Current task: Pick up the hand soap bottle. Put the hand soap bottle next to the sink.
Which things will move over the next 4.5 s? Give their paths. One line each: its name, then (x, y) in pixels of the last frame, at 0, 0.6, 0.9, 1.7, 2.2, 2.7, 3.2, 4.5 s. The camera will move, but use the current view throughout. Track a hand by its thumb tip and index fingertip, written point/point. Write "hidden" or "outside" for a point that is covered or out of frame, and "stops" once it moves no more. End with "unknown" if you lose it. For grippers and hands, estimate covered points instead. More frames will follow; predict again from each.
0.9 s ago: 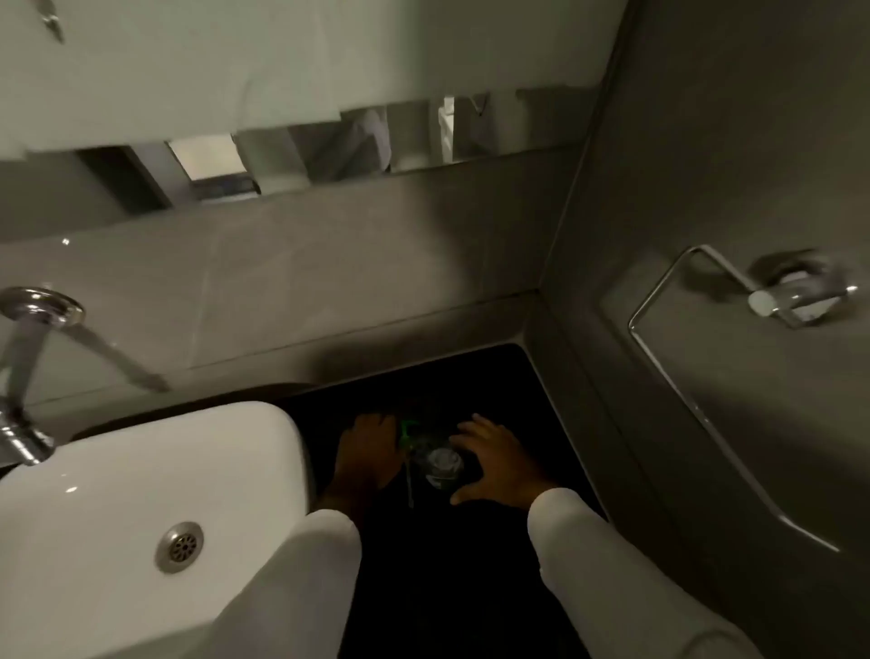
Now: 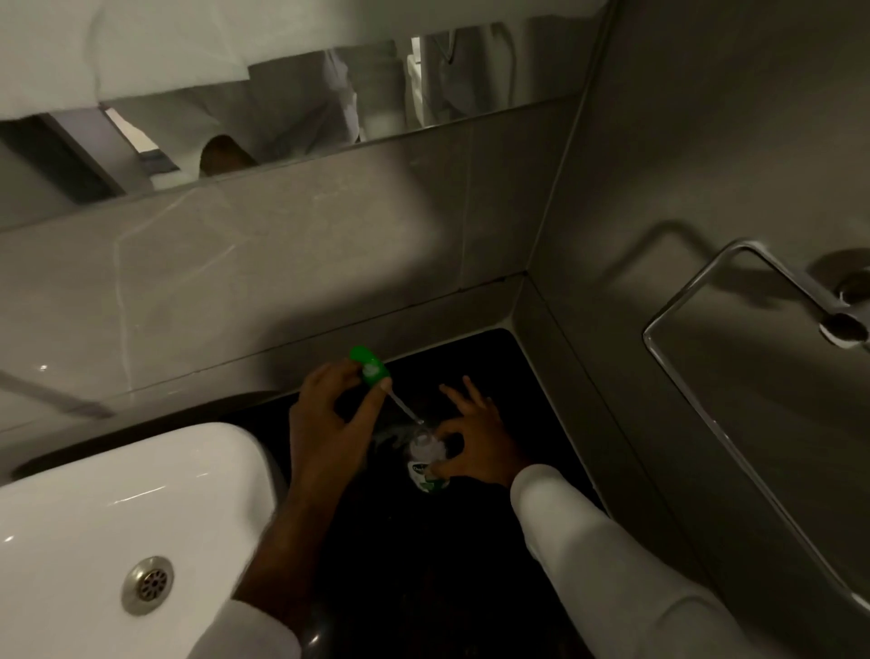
green soap pump with tube: (372, 371) (419, 421) (422, 427) (429, 430) (415, 433) (426, 435) (420, 441) (432, 468)
left hand: (386, 385)/(375, 369) (424, 440)/(420, 426) (432, 434)/(441, 410) (442, 444)/(425, 407) (433, 442)/(426, 431) (441, 452)/(434, 434) (427, 457)/(421, 438) (440, 452)/(424, 454)
right hand: (429, 468)/(440, 448) (428, 466)/(434, 443) (431, 467)/(436, 434) (430, 468)/(436, 431) (426, 468)/(431, 439) (432, 465)/(436, 423) (430, 469)/(429, 441) (434, 480)/(432, 447)

